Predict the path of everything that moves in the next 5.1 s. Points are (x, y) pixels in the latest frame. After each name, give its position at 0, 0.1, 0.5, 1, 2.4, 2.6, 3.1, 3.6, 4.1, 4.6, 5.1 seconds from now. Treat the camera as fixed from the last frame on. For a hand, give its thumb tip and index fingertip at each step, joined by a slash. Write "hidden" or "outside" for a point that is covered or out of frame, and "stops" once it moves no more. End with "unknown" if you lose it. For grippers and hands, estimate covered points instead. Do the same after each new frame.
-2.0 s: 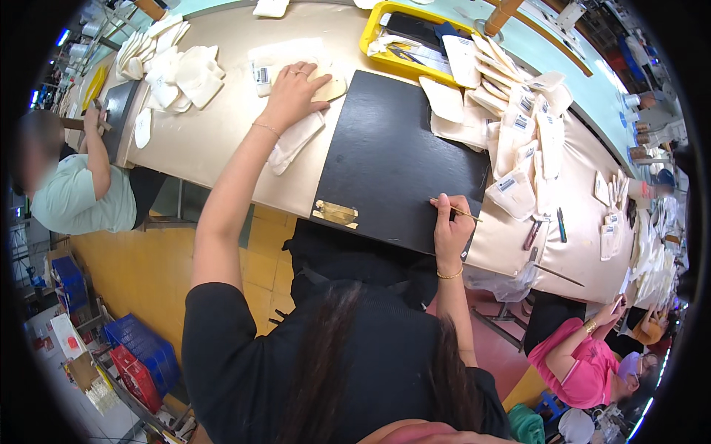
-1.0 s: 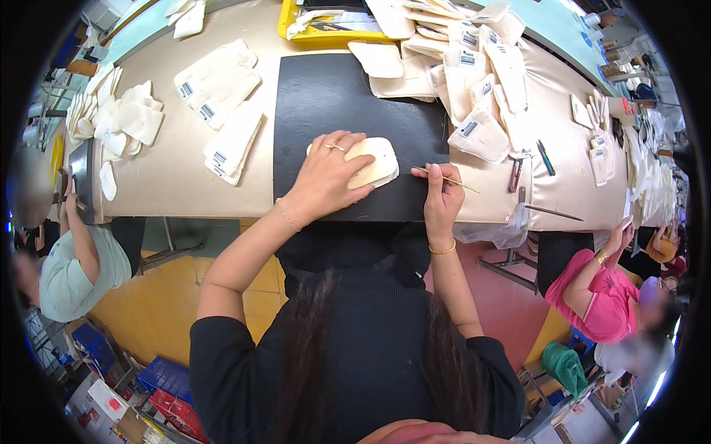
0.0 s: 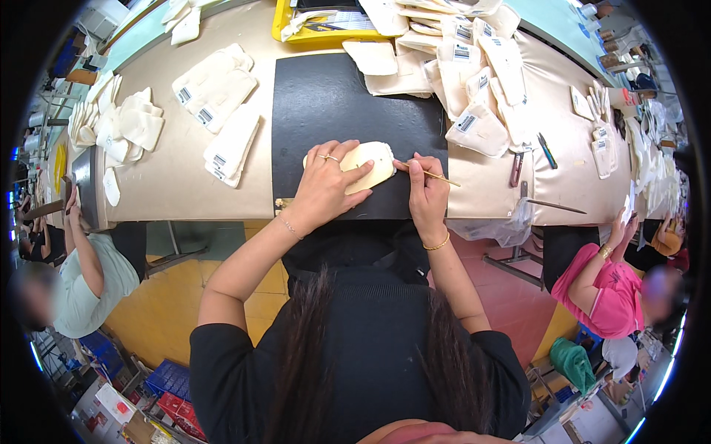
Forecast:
pale yellow template: (353, 165) (353, 165) (353, 166) (353, 166) (353, 167) (354, 166) (324, 154) (218, 87) (251, 61) (345, 166) (347, 165)
thin gold marking pen: (431, 174) (431, 174) (425, 160) (428, 153) (402, 154) (396, 149) (440, 157) (441, 168) (442, 169) (432, 180) (422, 184)
cream fabric piece with label: (358, 162) (358, 162) (357, 161) (357, 165) (355, 162) (355, 162) (320, 154) (234, 150) stops
cream fabric piece with label: (226, 101) (226, 101) (226, 101) (226, 101) (226, 101) (226, 101) (226, 101) (229, 95) (259, 65) (350, 163) (352, 163)
left hand: (364, 192)/(372, 165) (363, 192)/(371, 165) (363, 190)/(372, 166) (364, 192)/(371, 165) (362, 192)/(371, 168) (364, 193)/(372, 168) (339, 178)/(340, 146) (234, 97)/(224, 62) (261, 76)/(252, 21) (350, 193)/(365, 158) (352, 191)/(366, 159)
right hand: (413, 161)/(408, 165) (413, 160)/(409, 163) (408, 149)/(402, 151) (412, 142)/(408, 149) (383, 157)/(389, 157) (383, 153)/(390, 155) (416, 143)/(420, 160) (422, 151)/(413, 149) (425, 149)/(413, 149) (421, 162)/(409, 156) (412, 167)/(401, 163)

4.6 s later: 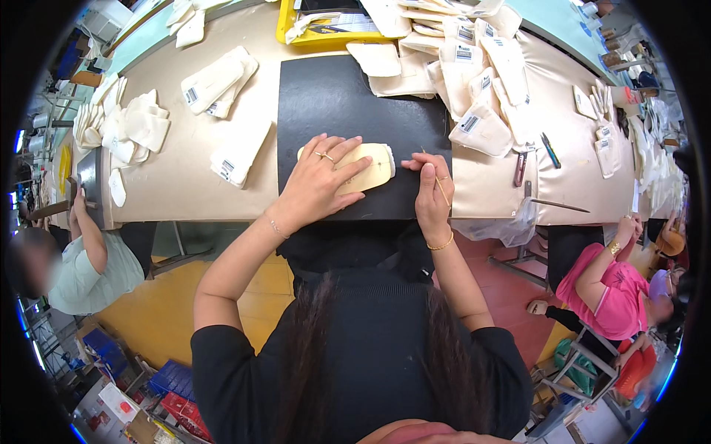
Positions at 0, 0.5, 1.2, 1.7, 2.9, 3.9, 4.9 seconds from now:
pale yellow template: (350, 166) (352, 165) (354, 166) (354, 165) (219, 88) (262, 51) (334, 102)
thin gold marking pen: (437, 180) (427, 184) (409, 157) (396, 151) (429, 161) (425, 159) (417, 160)
cream fabric piece with label: (355, 163) (358, 163) (357, 161) (356, 161) (241, 151) stops
left hand: (355, 193)/(369, 158) (357, 191)/(371, 160) (360, 190)/(372, 161) (363, 191)/(373, 162) (240, 78)/(220, 54) (266, 62)/(260, 27) (331, 128)/(351, 80)
right hand: (425, 162)/(414, 157) (416, 167)/(406, 163) (392, 150)/(396, 153) (383, 157)/(391, 158) (410, 151)/(415, 164) (402, 151)/(410, 161) (400, 151)/(407, 161)

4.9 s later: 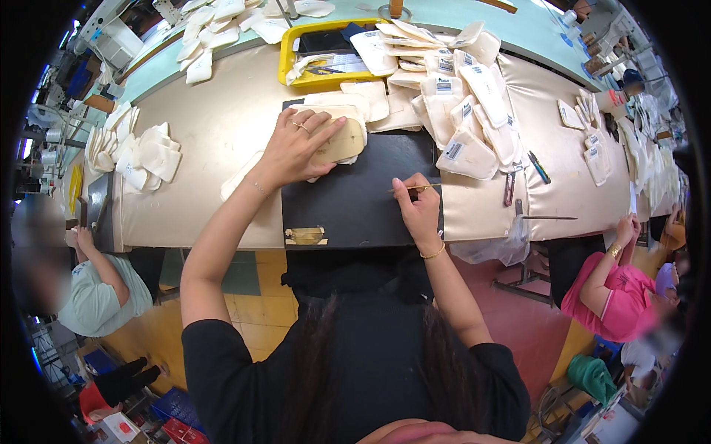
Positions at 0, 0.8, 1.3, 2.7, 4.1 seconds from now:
pale yellow template: (331, 139) (361, 212) (365, 210) (363, 207) (355, 207)
thin gold marking pen: (409, 189) (428, 217) (430, 217) (411, 188) (421, 208)
cream fabric piece with label: (333, 131) (369, 204) (369, 204) (363, 202) (259, 190)
cream fabric piece with label: hidden (333, 169) (333, 169) (333, 169) (358, 203)
left hand: (329, 163)/(345, 118) (361, 234)/(374, 200) (372, 231)/(379, 198) (374, 232)/(382, 198) (357, 229)/(371, 202)
right hand: (393, 182)/(400, 191) (420, 204)/(412, 198) (421, 202)/(413, 195) (393, 191)/(404, 195) (406, 198)/(404, 198)

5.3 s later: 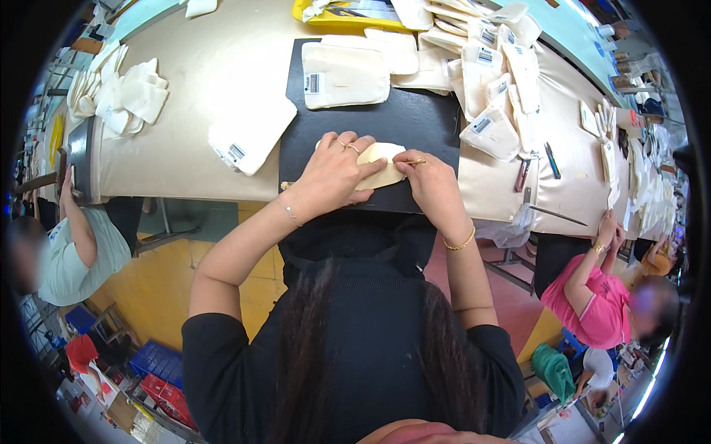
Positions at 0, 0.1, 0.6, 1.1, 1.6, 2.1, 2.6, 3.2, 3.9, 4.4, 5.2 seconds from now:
pale yellow template: (364, 164) (365, 166) (368, 160) (270, 128) (240, 98) (333, 139) (356, 156) (365, 155) (366, 154) (380, 138) (379, 130)
thin gold marking pen: (409, 162) (404, 159) (425, 145) (396, 102) (423, 162) (413, 159) (436, 166) (438, 169) (419, 149) (429, 138) (442, 122)
cream fabric piece with label: (368, 160) (368, 161) (368, 163) (270, 123) (240, 100) stops
cream fabric piece with label: (345, 75) (345, 75) (345, 75) (345, 72) (368, 144) (366, 161) (367, 156) (372, 153) (370, 149) (386, 147) (395, 144)
left hand: (364, 191)/(382, 163) (366, 194)/(382, 165) (366, 188)/(383, 161) (280, 150)/(287, 114) (248, 119)/(251, 91) (337, 164)/(347, 132) (361, 183)/(375, 151) (366, 180)/(382, 153) (367, 181)/(384, 154) (388, 175)/(390, 154) (395, 168)/(408, 142)
right hand: (393, 161)/(401, 163) (397, 160)/(404, 165) (404, 137)/(415, 148) (375, 94)/(396, 99) (397, 150)/(411, 153) (397, 164)/(409, 161) (422, 149)/(423, 146) (429, 154)/(422, 150) (398, 142)/(409, 151) (406, 137)/(421, 143) (411, 120)/(427, 131)

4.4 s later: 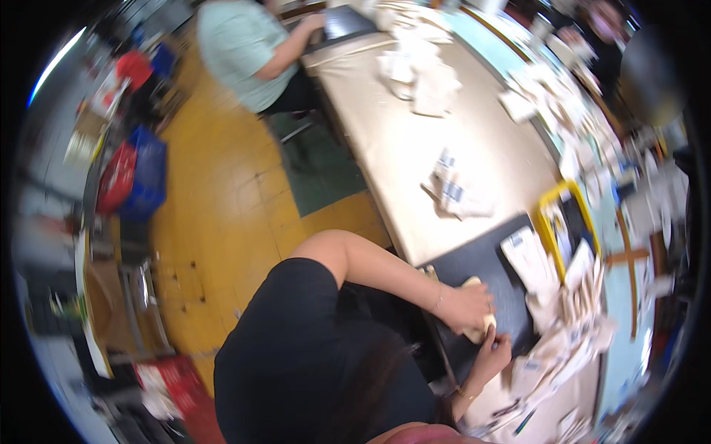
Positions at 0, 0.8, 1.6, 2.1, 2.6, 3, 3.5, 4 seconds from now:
pale yellow template: (478, 311) (481, 305) (475, 205) (477, 262) (463, 303) stops
thin gold marking pen: (498, 342) (511, 342) (512, 319) (503, 330) (478, 360) (486, 363) (481, 351) (491, 338)
cream fabric piece with label: (477, 320) (479, 323) (473, 193) (461, 200) stops
cream fabric piece with label: (529, 261) (529, 261) (530, 264) (484, 291) (475, 310) stops
left hand: (454, 332)/(470, 324) (459, 332)/(482, 329) (464, 226)/(483, 209) (461, 282)/(487, 266) (446, 316)/(473, 310) stops
right hand: (491, 328)/(491, 339) (502, 323)/(498, 337) (520, 299)/(530, 300) (496, 310)/(503, 318) (484, 342)/(486, 341) (496, 350)/(500, 345) (490, 337)/(489, 334) (492, 326)/(485, 328)

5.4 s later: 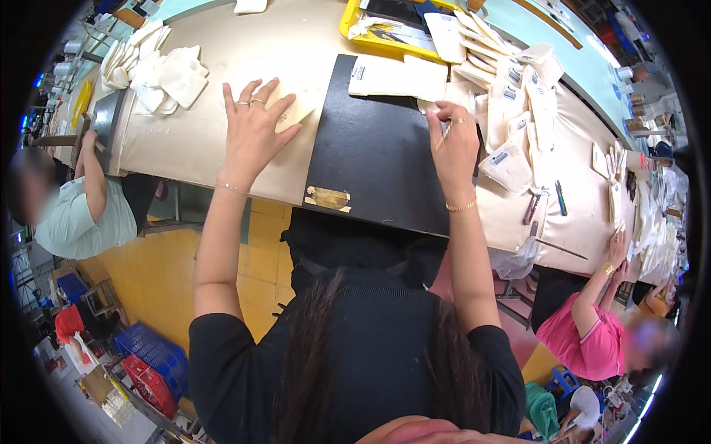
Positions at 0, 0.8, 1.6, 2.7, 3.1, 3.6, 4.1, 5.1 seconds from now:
pale yellow template: (278, 114) (339, 133) (368, 145) (387, 166) (388, 167) (389, 168) (384, 168) (301, 114)
thin gold marking pen: (447, 130) (467, 178) (460, 193) (444, 175) (438, 171) (435, 172) (420, 166) (452, 191)
cream fabric piece with label: (386, 78) (386, 78) (390, 172) (392, 166) (392, 167) (393, 167) (384, 166) (290, 107)
left hand: (300, 131)/(300, 100) (345, 156)/(344, 122) (370, 167)/(377, 136) (383, 192)/(403, 171) (383, 192)/(403, 171) (383, 192)/(404, 171) (375, 189)/(396, 170) (300, 138)/(310, 104)
right hand: (427, 111)/(441, 111) (438, 167)/(452, 165) (440, 180)/(445, 179) (433, 165)/(432, 166) (432, 160)/(429, 168) (427, 164)/(427, 170) (407, 164)/(414, 168) (441, 178)/(439, 178)

